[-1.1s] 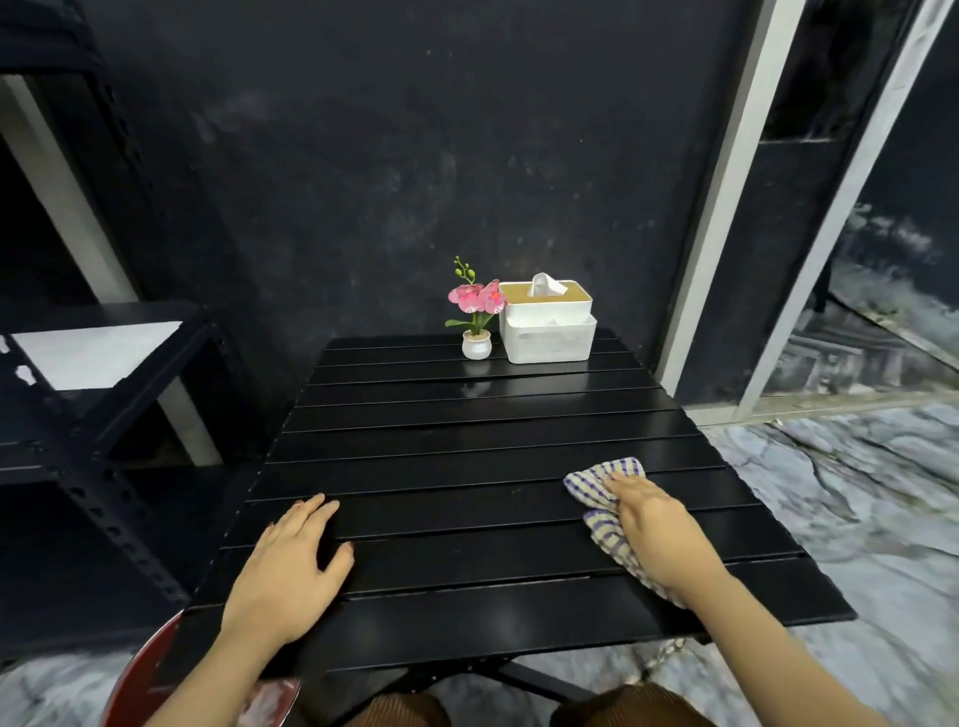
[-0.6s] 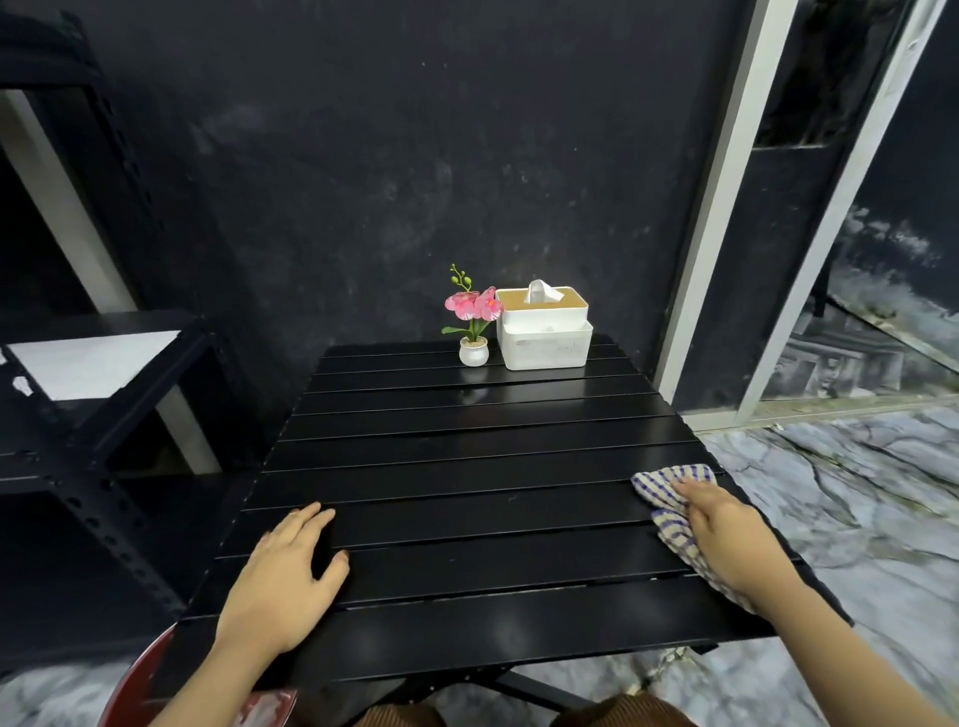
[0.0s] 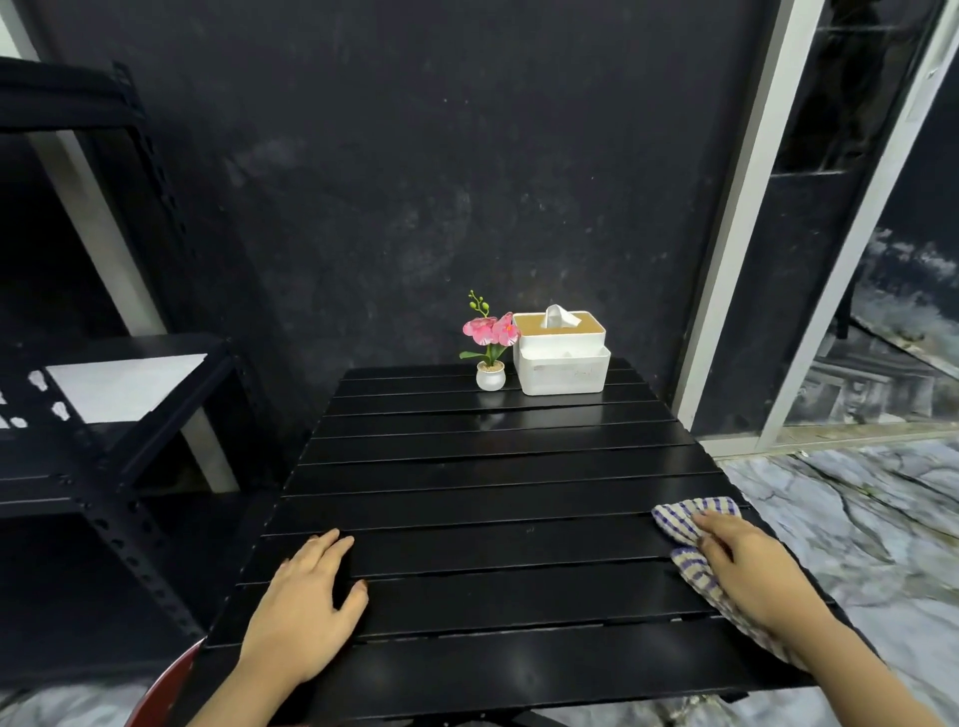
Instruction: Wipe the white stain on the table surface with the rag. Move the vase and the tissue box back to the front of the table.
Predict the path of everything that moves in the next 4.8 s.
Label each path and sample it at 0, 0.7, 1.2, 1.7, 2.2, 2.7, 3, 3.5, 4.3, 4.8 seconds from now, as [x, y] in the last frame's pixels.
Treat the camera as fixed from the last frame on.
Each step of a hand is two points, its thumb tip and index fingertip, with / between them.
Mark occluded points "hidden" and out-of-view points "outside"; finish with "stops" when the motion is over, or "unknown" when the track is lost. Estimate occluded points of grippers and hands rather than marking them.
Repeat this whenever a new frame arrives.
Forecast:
blue and white checkered rag: [701, 555] [688, 509] stops
small white vase with pink orchid: [491, 354] [491, 354] [491, 354] [491, 354] [485, 354] [465, 379] [461, 397] [456, 405] stops
left hand: [365, 573]/[350, 522] [476, 446]/[458, 416] [496, 411]/[477, 389] [513, 378]/[485, 369] [500, 371]/[480, 371] [480, 404]/[460, 394] [477, 425]/[457, 413] [473, 430]/[454, 421] [461, 457]/[447, 434] [561, 403]/[546, 375]
right hand: [701, 543]/[690, 519] [505, 433]/[512, 406] [503, 431]/[512, 408] [503, 432]/[511, 408] [503, 432]/[510, 409] [501, 432]/[510, 411] [503, 436]/[513, 415] [504, 436]/[513, 415] [513, 433]/[514, 412] [585, 413]/[586, 386]

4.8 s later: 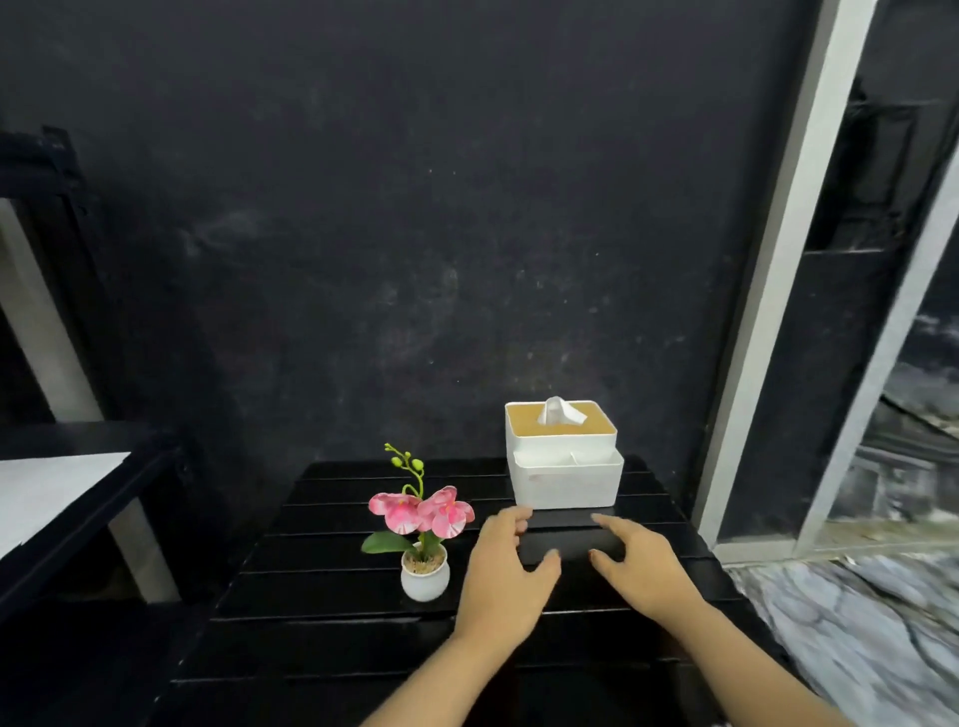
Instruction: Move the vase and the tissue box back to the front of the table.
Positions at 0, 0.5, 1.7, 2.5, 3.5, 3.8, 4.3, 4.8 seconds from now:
white tissue box with wooden lid: [563, 454] [561, 457] [587, 501] [583, 554] [571, 540] [554, 523] stops
left hand: [557, 549]/[538, 505] [563, 480]/[512, 431] [568, 532]/[536, 458] [563, 606]/[521, 502] [544, 584]/[512, 504] [533, 567]/[495, 493] stops
right hand: [589, 554]/[590, 511] [593, 489]/[620, 437] [598, 533]/[640, 473] [599, 605]/[636, 536] [603, 599]/[634, 498] [589, 575]/[612, 482] stops

